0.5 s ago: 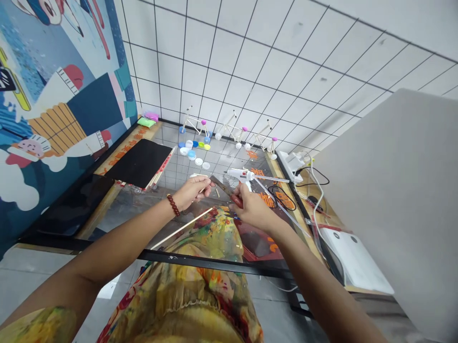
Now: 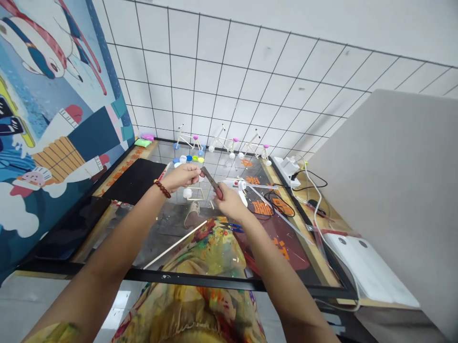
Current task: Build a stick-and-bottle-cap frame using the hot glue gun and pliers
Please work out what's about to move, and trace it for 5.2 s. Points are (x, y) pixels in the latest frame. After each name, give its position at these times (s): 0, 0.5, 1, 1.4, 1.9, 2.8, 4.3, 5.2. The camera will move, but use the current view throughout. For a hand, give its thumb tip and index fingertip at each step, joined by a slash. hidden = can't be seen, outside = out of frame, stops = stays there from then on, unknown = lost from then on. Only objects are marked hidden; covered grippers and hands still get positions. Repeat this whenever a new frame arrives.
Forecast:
short wooden stick: (198, 172) (201, 173) (204, 173) (195, 169) (199, 185) (205, 186) (214, 193) (220, 199)
red-handled pliers: (215, 186) (213, 190) (225, 188) (221, 199) (224, 189) (274, 229) (278, 239) (278, 239)
small blue craft knife: (233, 227) (233, 227) (233, 227) (233, 227) (233, 227) (233, 227) (230, 203) (228, 205)
left hand: (204, 171)/(203, 177) (202, 178)/(203, 183) (207, 170)/(206, 176) (202, 172)/(203, 168) (212, 178)/(209, 180) (215, 182)/(212, 184) (223, 195)/(221, 194) (225, 202)/(223, 208)
right hand: (214, 197)/(217, 195) (213, 199)/(213, 196) (212, 200)/(213, 195) (222, 221)/(213, 206) (217, 198)/(215, 186) (269, 235)/(272, 222) (228, 205)/(225, 199) (226, 208)/(222, 210)

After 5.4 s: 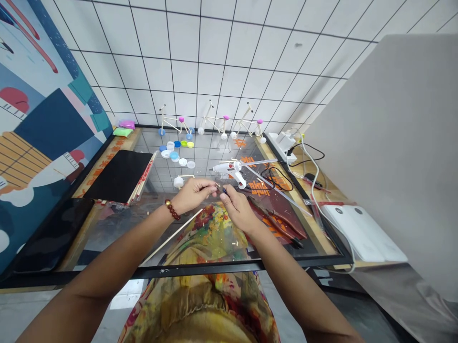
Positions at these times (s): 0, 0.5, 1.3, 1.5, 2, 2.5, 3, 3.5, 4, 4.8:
left hand: (217, 189)/(218, 195) (221, 189)/(220, 195) (218, 190)/(220, 193) (220, 190)/(219, 199) (219, 188)/(220, 193) (221, 191)/(217, 199) (218, 194)/(209, 204) (215, 186)/(215, 193) (214, 182)/(216, 177) (213, 188)/(206, 186)
right hand: (221, 195)/(217, 196) (225, 192)/(226, 204) (222, 197)/(226, 204) (225, 195)/(230, 206) (222, 196)/(222, 202) (222, 197)/(227, 206) (219, 200)/(225, 207) (226, 192)/(229, 203) unknown

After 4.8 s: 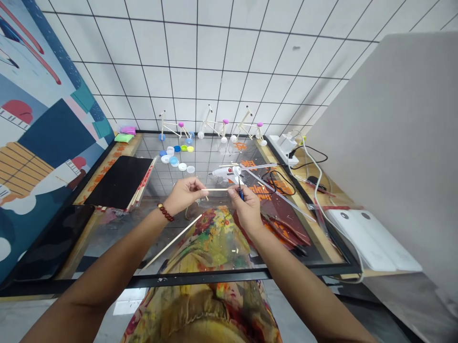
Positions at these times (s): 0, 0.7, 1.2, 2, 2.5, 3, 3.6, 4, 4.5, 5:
small blue craft knife: hidden (239, 191) (239, 192) (222, 194) (222, 197) stops
left hand: (212, 193)/(204, 191) (222, 197)/(221, 205) (223, 197)/(221, 200) (215, 189)/(216, 194) (214, 195)/(213, 206) (215, 196)/(213, 207) (210, 199)/(212, 205) (208, 189)/(206, 198) (215, 193)/(215, 200) (214, 197)/(210, 209)

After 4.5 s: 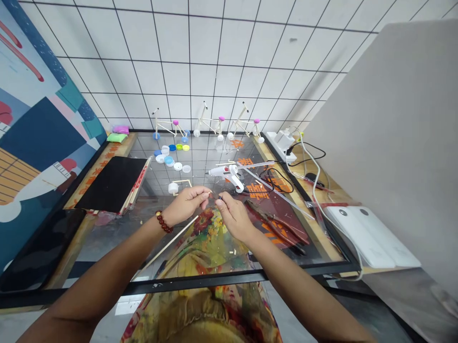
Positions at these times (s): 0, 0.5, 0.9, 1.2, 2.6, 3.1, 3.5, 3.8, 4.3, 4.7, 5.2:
left hand: (210, 194)/(211, 201) (210, 198)/(206, 210) (211, 195)/(210, 206) (210, 197)/(205, 209) (215, 196)/(215, 202) (212, 195)/(210, 206) (212, 198)/(208, 211) (213, 197)/(211, 208) (214, 198)/(210, 211) (216, 200)/(213, 211) (213, 194)/(211, 195)

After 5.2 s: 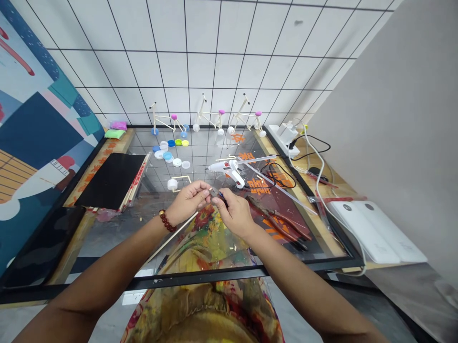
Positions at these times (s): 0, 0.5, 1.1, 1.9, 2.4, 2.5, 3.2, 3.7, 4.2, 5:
short wooden stick: (209, 190) (210, 193) (209, 192) (209, 193) (210, 194) (210, 194) (209, 195) (199, 188) (203, 191) (211, 196)
small blue craft knife: (220, 195) (219, 196) (219, 196) (217, 196) (217, 195) (217, 196) (217, 198) (226, 187) (223, 193) (220, 194)
left hand: (213, 191)/(210, 191) (214, 193)/(212, 195) (211, 191)/(211, 198) (210, 194)/(211, 198) (211, 194)/(211, 201) (211, 194)/(213, 199) (210, 196)/(212, 201) (205, 183)/(208, 174) (209, 187)/(211, 186) (216, 195)/(216, 199)
right hand: (214, 198)/(216, 200) (219, 195)/(221, 207) (215, 199)/(219, 206) (215, 201)/(209, 206) (216, 200)/(212, 206) (216, 200)/(210, 205) (215, 201)/(213, 209) (224, 190)/(221, 194) (218, 195)/(216, 197) (217, 197)/(220, 207)

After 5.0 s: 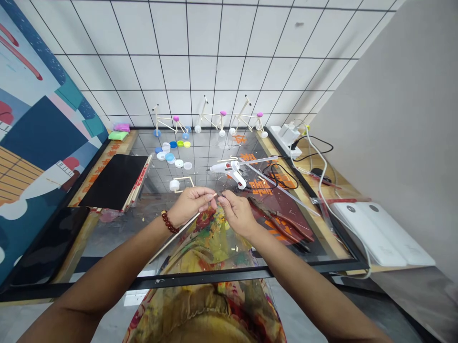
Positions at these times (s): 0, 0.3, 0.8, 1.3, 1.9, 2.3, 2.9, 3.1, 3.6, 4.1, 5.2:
short wooden stick: (213, 197) (212, 193) (212, 193) (212, 196) (198, 189) (204, 176) (210, 199) (207, 209) (201, 207) (209, 200) (204, 202)
small blue craft knife: (221, 195) (230, 191) (223, 196) (222, 193) (226, 194) (222, 207) (220, 216) stops
left hand: (217, 196)/(217, 199) (215, 191)/(219, 194) (215, 192)/(214, 192) (216, 193)/(217, 195) (200, 178)/(197, 177) (193, 172)/(191, 173) (199, 206)/(198, 209) (198, 214)/(201, 216) (185, 199)/(186, 211) (192, 207)/(190, 214) (201, 202)/(204, 209)
right hand: (219, 198)/(222, 208) (226, 192)/(225, 197) (218, 198)/(219, 200) (222, 194)/(225, 206) (221, 196)/(221, 198) (217, 208)/(219, 206) (220, 200)/(217, 203) (219, 198)/(217, 203) (215, 208)/(207, 206) (218, 202)/(215, 206) (216, 201)/(215, 205)

